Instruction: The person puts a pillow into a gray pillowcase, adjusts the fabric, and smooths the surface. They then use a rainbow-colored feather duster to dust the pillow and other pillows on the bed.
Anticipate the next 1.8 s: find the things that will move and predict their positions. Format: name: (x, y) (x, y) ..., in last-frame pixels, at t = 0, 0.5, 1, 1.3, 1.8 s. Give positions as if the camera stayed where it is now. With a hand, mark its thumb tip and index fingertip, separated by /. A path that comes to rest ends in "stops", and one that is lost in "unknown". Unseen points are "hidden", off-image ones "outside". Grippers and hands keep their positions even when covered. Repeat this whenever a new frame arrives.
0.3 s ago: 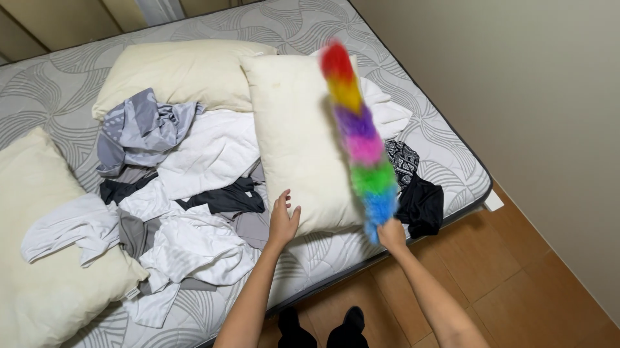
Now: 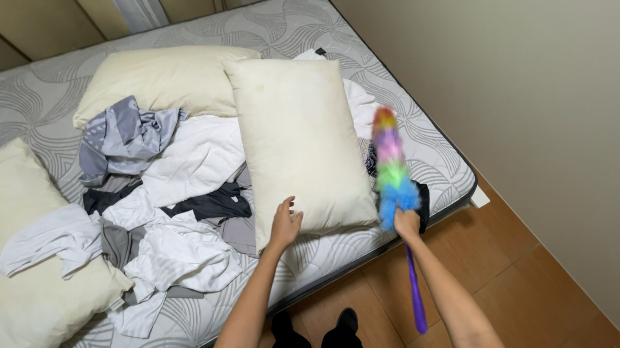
rainbow feather duster: (393, 179) (377, 163) (293, 122) (228, 121) (357, 138)
left hand: (302, 213)/(293, 196) (309, 215)/(298, 197) (254, 182)/(235, 164) (229, 158)/(217, 145) (285, 177)/(281, 169)
right hand: (396, 206)/(401, 217) (396, 216)/(401, 222) (316, 176)/(319, 179) (279, 167)/(283, 164) (363, 173)/(369, 182)

